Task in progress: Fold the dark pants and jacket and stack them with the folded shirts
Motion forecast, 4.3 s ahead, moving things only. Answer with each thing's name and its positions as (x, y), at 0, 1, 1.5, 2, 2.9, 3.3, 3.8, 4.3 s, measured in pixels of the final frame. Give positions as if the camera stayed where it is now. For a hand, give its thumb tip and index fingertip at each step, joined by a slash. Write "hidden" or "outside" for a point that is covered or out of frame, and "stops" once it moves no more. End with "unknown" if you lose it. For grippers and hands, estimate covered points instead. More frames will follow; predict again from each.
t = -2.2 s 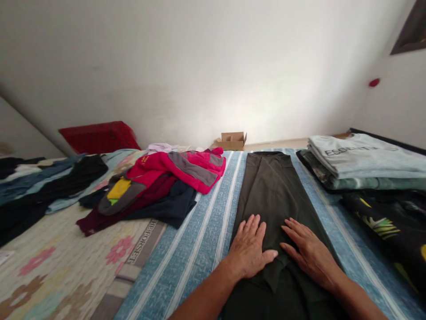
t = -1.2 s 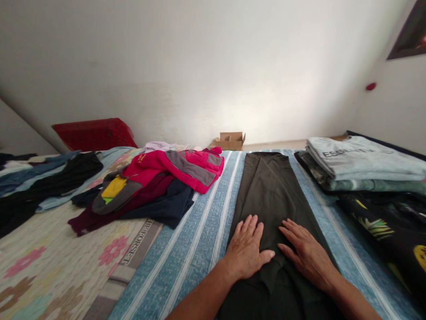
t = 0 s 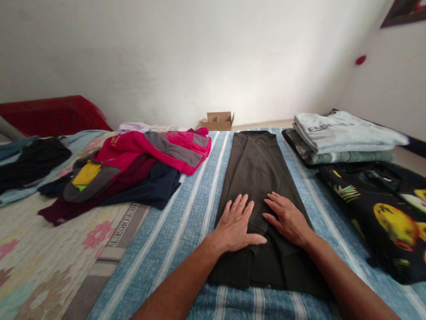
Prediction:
left hand: (267, 242)/(253, 203) (266, 244)/(252, 202) (252, 223)/(246, 197) (248, 221)/(246, 202) (225, 285)/(247, 252) (228, 289)/(254, 257) (233, 281)/(247, 270) (242, 282)/(241, 283)
right hand: (265, 214)/(264, 202) (264, 214)/(262, 201) (261, 214)/(260, 201) (263, 214)/(261, 201) (292, 284)/(269, 263) (293, 280)/(272, 261) (295, 282)/(280, 274) (296, 286)/(280, 277)

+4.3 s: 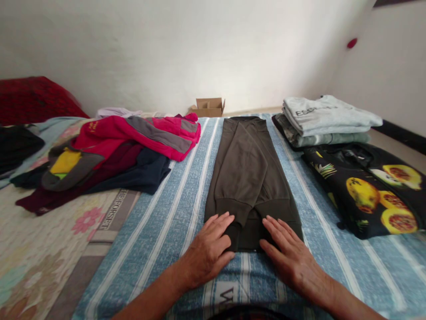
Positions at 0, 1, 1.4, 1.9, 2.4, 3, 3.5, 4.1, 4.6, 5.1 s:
dark olive zip-up jacket: (249, 175) (249, 175) (249, 175) (249, 175) (249, 175) (245, 159) (249, 167) (256, 183) (245, 163) (244, 163)
left hand: (229, 251)/(228, 252) (222, 250)/(234, 242) (222, 252)/(236, 228) (207, 243)/(228, 216) (209, 239)/(229, 218) (217, 210)/(229, 200) unknown
right hand: (275, 250)/(262, 244) (285, 247)/(274, 243) (283, 235)/(271, 231) (280, 231)/(267, 224) (282, 239)/(263, 224) (288, 205)/(268, 197) unknown

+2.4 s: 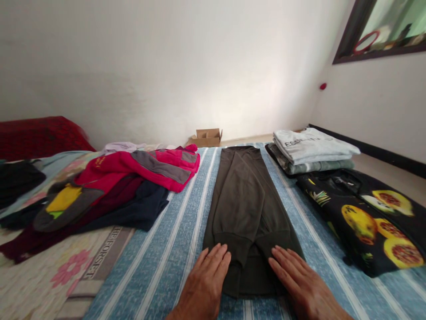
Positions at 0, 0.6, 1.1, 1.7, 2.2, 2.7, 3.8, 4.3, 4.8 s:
dark olive zip-up jacket: (246, 209) (245, 191) (248, 200) (254, 219) (244, 191) (243, 191) (244, 193) stops
left hand: (210, 285)/(232, 256) (218, 248)/(230, 236) unknown
right hand: (291, 281)/(269, 263) (289, 241)/(270, 232) unknown

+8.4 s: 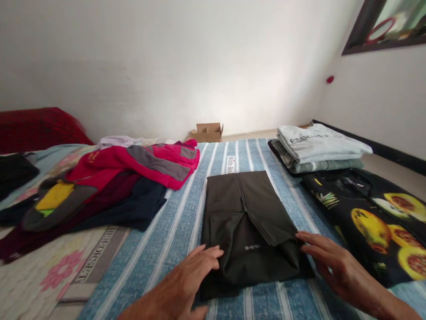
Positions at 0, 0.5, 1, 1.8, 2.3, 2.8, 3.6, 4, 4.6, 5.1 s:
dark olive zip-up jacket: (248, 224) (248, 217) (250, 219) (251, 214) (252, 209) stops
left hand: (198, 299)/(221, 271) (251, 279)/(255, 265) (247, 264)/(249, 266) (243, 256)/(248, 259) (249, 255)/(251, 256) (251, 255)/(252, 252) (244, 245)/(243, 242) (248, 250)/(243, 245) (240, 249)/(235, 252) (244, 250)/(241, 256)
right hand: (315, 259)/(298, 253) (287, 244)/(280, 233) (289, 216)/(293, 229) (289, 256)/(284, 242) (270, 262)/(275, 250) (271, 244)/(276, 249) (273, 241)/(277, 245) (278, 242)/(279, 246) stops

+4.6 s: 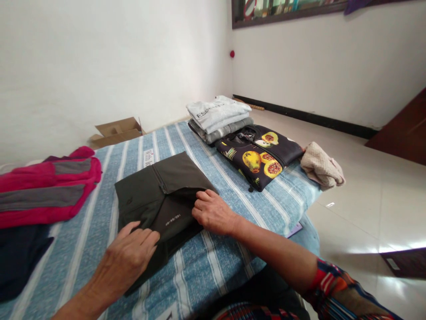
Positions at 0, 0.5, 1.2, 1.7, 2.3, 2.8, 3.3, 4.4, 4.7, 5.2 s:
left hand: (156, 241)/(155, 247) (155, 240)/(159, 246) (179, 233)/(180, 230) (189, 223)/(190, 231) (187, 223)/(190, 229) (195, 226)/(195, 225) (205, 226)/(202, 223) (180, 191)/(183, 192) (180, 191)/(184, 193) (180, 192)/(182, 196)
right hand: (192, 216)/(198, 216) (192, 215)/(198, 216) (192, 217)/(198, 218) (192, 217)/(198, 218) (195, 220)/(195, 222) (206, 196)/(207, 191) (193, 192)/(195, 198) (188, 181)/(190, 194) (189, 185)/(195, 194) (200, 208)/(198, 208)

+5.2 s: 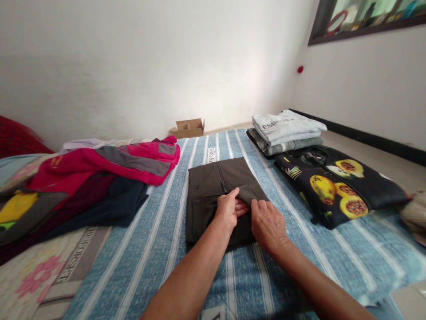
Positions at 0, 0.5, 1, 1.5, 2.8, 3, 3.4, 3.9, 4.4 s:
left hand: (240, 189)/(242, 193) (239, 188)/(241, 195) (226, 211)/(225, 206) (213, 221)/(211, 217) (209, 225)/(215, 222) (210, 227)/(216, 220) (220, 220)/(217, 212) (216, 222)/(219, 214) (213, 225)/(217, 216)
right hand: (257, 211)/(254, 210) (252, 205)/(249, 205) (254, 206)/(250, 201) (248, 199)/(247, 201) (211, 196)/(219, 205) (215, 197)/(220, 204) (218, 199)/(221, 203) (222, 199)/(220, 205) (219, 198)/(218, 200)

